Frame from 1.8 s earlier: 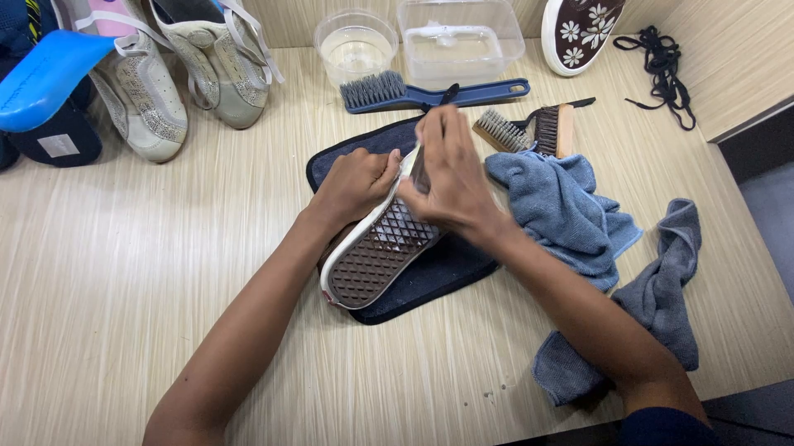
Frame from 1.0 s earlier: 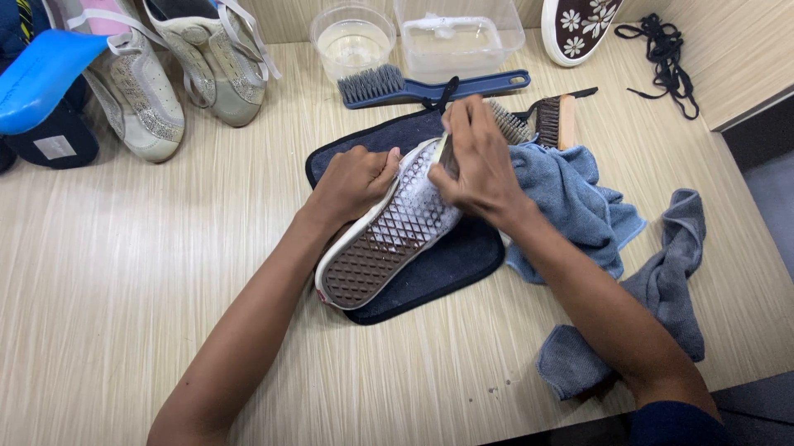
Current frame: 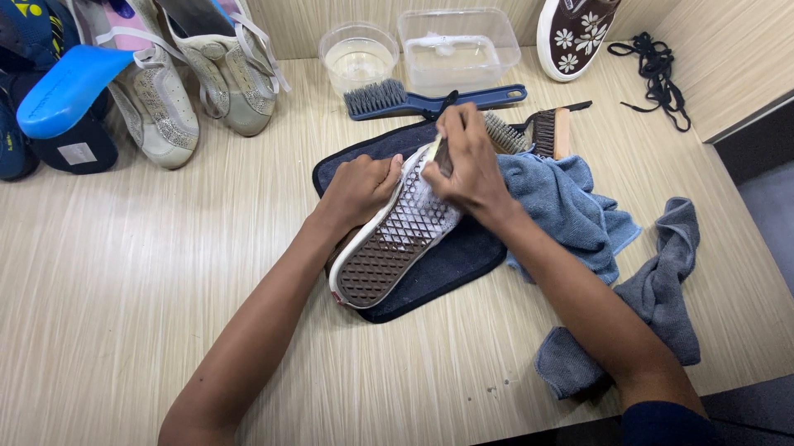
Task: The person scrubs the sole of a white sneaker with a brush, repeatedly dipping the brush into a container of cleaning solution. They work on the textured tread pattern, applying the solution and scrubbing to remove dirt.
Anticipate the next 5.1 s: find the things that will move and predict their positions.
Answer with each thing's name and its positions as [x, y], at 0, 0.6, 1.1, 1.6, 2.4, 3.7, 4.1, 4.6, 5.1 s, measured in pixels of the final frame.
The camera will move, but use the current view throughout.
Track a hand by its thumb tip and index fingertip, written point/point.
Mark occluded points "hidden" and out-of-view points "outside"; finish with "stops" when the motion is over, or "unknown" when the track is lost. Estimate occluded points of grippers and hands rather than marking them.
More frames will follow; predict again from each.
small dark wooden scrub brush: [443, 154] [453, 152] [433, 178] [446, 156] [438, 157] [434, 173] [443, 162] [424, 185] [429, 164]
right hand: [425, 169]/[437, 137] [438, 168]/[449, 138] [418, 203]/[426, 169] [428, 172]/[438, 142] [419, 174]/[433, 143] [415, 196]/[421, 166] [425, 182]/[433, 154] [408, 209]/[417, 174] [414, 176]/[425, 148]

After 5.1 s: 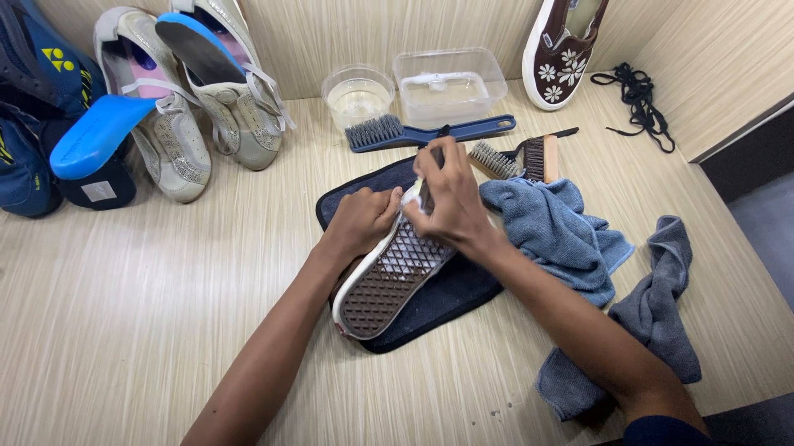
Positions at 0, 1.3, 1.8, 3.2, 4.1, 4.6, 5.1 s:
small dark wooden scrub brush: [424, 192] [430, 193] [421, 207] [432, 199] [440, 170] [422, 202] [447, 167]
right hand: [411, 203]/[420, 177] [421, 209]/[428, 182] [410, 224]/[415, 195] [420, 215]/[425, 186] [423, 184]/[440, 161] [410, 219]/[417, 188] [434, 182]/[445, 156]

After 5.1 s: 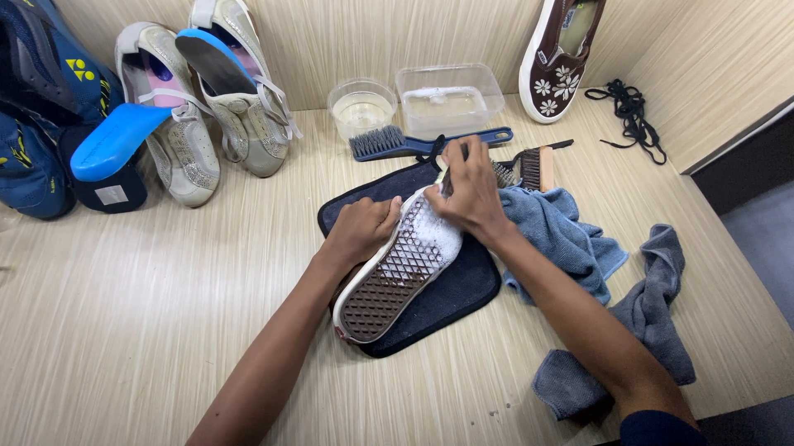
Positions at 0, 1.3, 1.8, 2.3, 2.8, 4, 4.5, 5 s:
small dark wooden scrub brush: [447, 177] [426, 192] [423, 201] [423, 198] [430, 197] [412, 219] [431, 195] [418, 205]
right hand: [435, 191]/[445, 167] [415, 201]/[421, 175] [411, 214]/[420, 185] [411, 206]/[419, 181] [417, 215]/[430, 188] [401, 236]/[407, 207] [417, 209]/[429, 183] [404, 218]/[415, 187]

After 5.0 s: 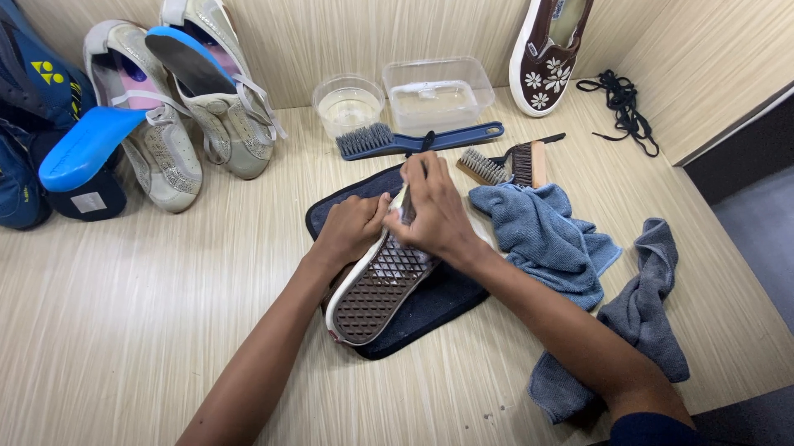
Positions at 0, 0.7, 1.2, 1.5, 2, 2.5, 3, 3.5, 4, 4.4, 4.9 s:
sneaker with brown waffle sole and white rim: [386, 271] [386, 271] [382, 272] [384, 257] [391, 229] stops
small dark wooden scrub brush: [407, 203] [409, 207] [405, 219] [426, 212] [486, 118] [428, 77] [427, 79] [437, 77] [411, 203] [403, 234] [426, 221]
left hand: [388, 192]/[375, 226] [389, 192]/[375, 225] [391, 195]/[378, 225] [387, 193]/[393, 181] [382, 207]/[392, 185] [382, 203]/[387, 186] [382, 200]/[389, 185] [383, 193]/[388, 191] [386, 189]/[385, 205] [379, 190]/[383, 205] [378, 185]/[375, 212]
right hand: [392, 217]/[403, 185] [397, 221]/[404, 189] [390, 242]/[400, 203] [418, 263]/[404, 199] [488, 109]/[481, 113] [427, 93]/[429, 69] [430, 96]/[427, 67] [432, 83]/[437, 65] [382, 221]/[411, 180] [387, 260]/[398, 235] [407, 236]/[416, 207]

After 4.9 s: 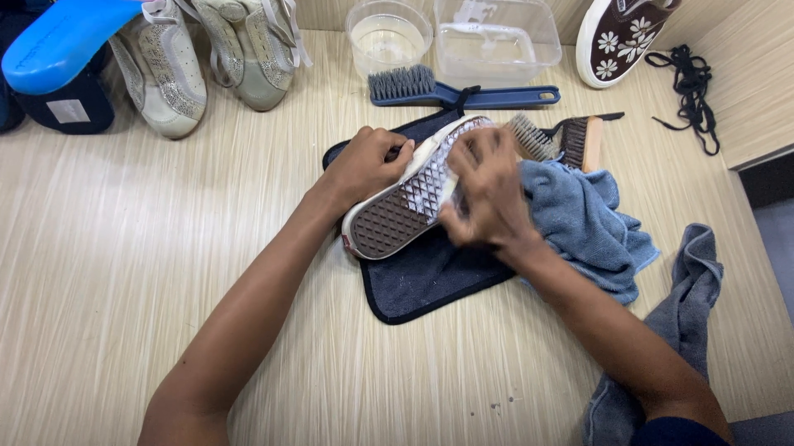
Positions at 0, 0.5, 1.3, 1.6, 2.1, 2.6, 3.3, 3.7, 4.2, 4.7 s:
small dark wooden scrub brush: [462, 192] [464, 188] [410, 188] [428, 155] [461, 122] [445, 143] [501, 121] [471, 141] [471, 120] [470, 140]
left hand: [410, 142]/[402, 173] [411, 140]/[401, 174] [389, 161]/[381, 166] [412, 146]/[384, 169] [409, 141]/[394, 176] [409, 144]/[393, 179] [415, 150]/[382, 170] stops
right hand: [437, 206]/[452, 175] [449, 206]/[455, 176] [387, 203]/[394, 165] [409, 169]/[417, 140] [443, 135]/[460, 103] [428, 160]/[436, 132] [478, 124]/[496, 110] [426, 149]/[468, 117] [448, 122]/[470, 107] [446, 144]/[455, 124]

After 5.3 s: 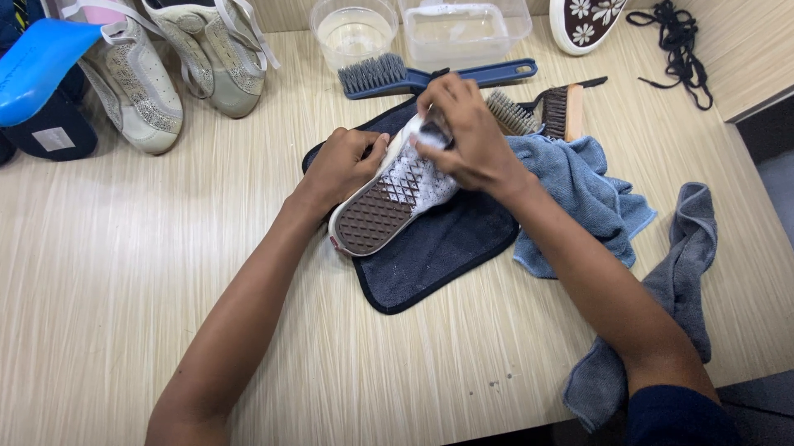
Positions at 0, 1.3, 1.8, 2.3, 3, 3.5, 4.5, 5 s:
small dark wooden scrub brush: [437, 129] [401, 162] [419, 147] [402, 171] [406, 168] [438, 126] [402, 168] [431, 134]
right hand: [416, 143]/[422, 116] [377, 183]/[384, 151] [395, 162]/[407, 132] [377, 195]/[389, 164] [389, 191]/[393, 158] [420, 145]/[432, 117] [374, 189]/[395, 165] [407, 150]/[427, 137]

